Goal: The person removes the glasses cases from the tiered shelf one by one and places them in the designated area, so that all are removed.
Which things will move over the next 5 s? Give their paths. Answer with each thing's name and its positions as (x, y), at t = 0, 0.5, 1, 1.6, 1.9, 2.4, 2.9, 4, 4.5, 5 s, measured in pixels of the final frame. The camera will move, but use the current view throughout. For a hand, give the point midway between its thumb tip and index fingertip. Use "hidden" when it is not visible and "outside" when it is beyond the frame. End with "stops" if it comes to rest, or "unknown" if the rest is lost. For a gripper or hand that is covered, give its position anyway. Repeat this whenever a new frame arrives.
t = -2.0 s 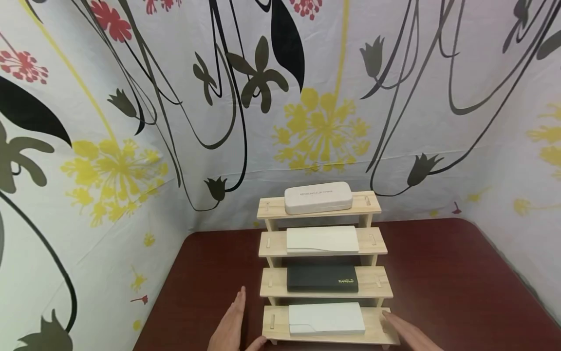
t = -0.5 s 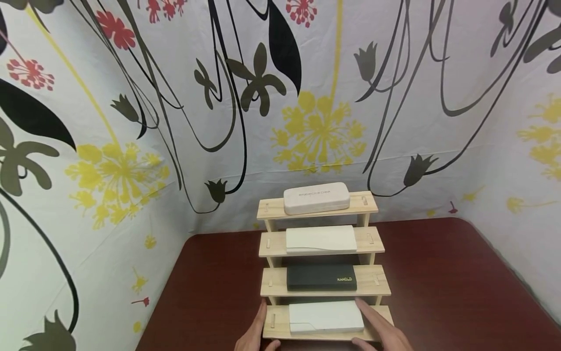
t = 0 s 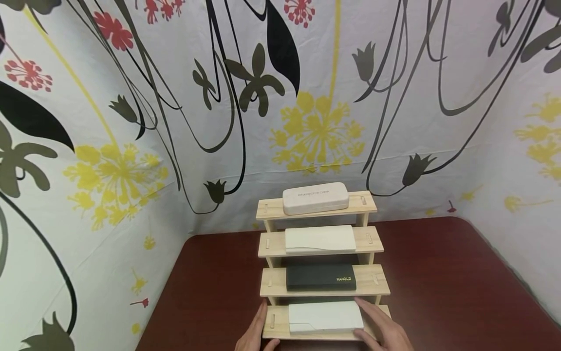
white rectangular glasses case: (326, 317) (327, 317) (327, 318) (328, 318) (328, 319) (328, 318) (329, 319) (343, 317) (358, 314) (381, 302)
right hand: (358, 314) (359, 315) (358, 316) (358, 318) (357, 317) (358, 317) (358, 319) (376, 319) (393, 313) (421, 304)

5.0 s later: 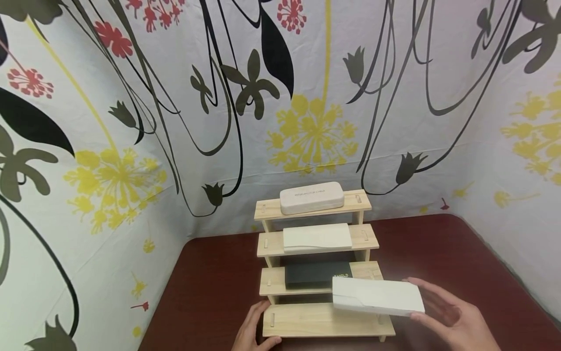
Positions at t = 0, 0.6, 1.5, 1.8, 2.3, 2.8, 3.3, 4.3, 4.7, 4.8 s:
white rectangular glasses case: (377, 296) (403, 286) (426, 269) (433, 266) (435, 261) (431, 259) (428, 261) (424, 260) stops
right hand: (416, 297) (443, 286) (470, 274) (476, 273) (475, 268) (467, 263) (462, 262) (456, 264) stops

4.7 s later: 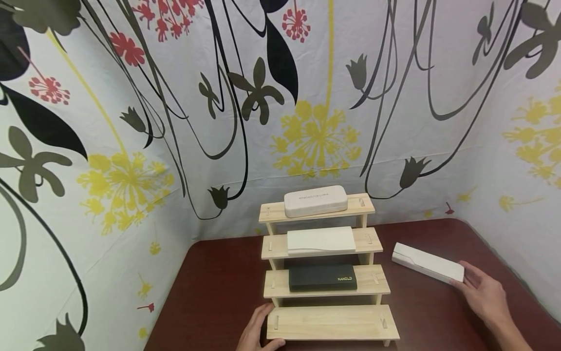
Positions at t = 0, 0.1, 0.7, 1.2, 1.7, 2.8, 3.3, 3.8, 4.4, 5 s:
white rectangular glasses case: (428, 264) (428, 263) (427, 261) (427, 260) (428, 256) (429, 252) stops
right hand: (460, 269) (461, 269) (461, 264) (463, 264) (464, 262) (460, 259) (464, 260) (466, 260) (466, 259) (444, 253)

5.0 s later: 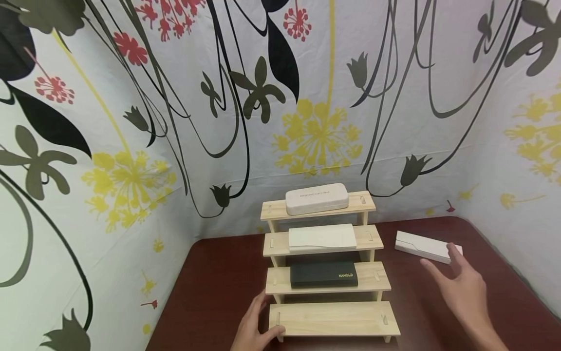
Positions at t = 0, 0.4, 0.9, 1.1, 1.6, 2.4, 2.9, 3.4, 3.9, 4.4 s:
left hand: (281, 305) (279, 293) (282, 284) (282, 282) (282, 276) stops
right hand: (445, 250) (405, 259) (369, 272) (364, 272) (357, 267) (349, 269) (349, 272) stops

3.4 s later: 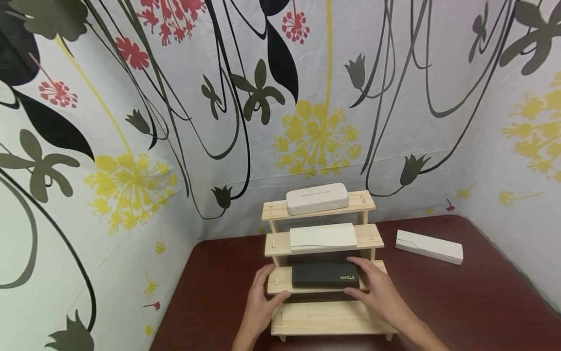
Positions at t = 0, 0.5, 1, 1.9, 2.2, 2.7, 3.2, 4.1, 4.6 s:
black glasses case with gold lettering: (325, 275) (325, 275) (325, 275) (326, 277) (329, 278) (341, 278) (366, 278) (403, 272) (410, 274)
right hand: (351, 273) (351, 274) (352, 275) (354, 278) (357, 279) (371, 279) (399, 281) (439, 278) (445, 279)

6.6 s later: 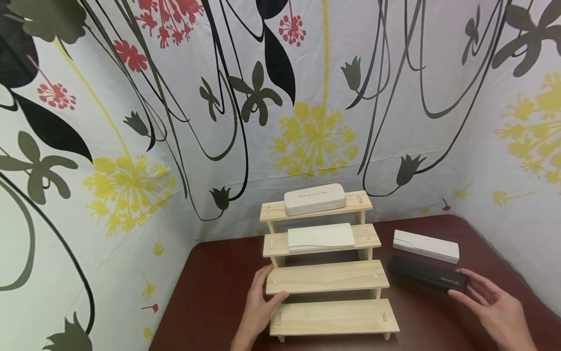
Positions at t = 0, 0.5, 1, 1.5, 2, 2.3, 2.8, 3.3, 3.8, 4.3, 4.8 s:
black glasses case with gold lettering: (427, 275) (425, 275) (428, 275) (432, 273) (432, 274) (432, 274) (433, 270) (431, 266) (430, 263) stops
right hand: (458, 278) (455, 276) (458, 278) (463, 281) (464, 281) (467, 281) (470, 278) (469, 272) (468, 269) (466, 266) (466, 264)

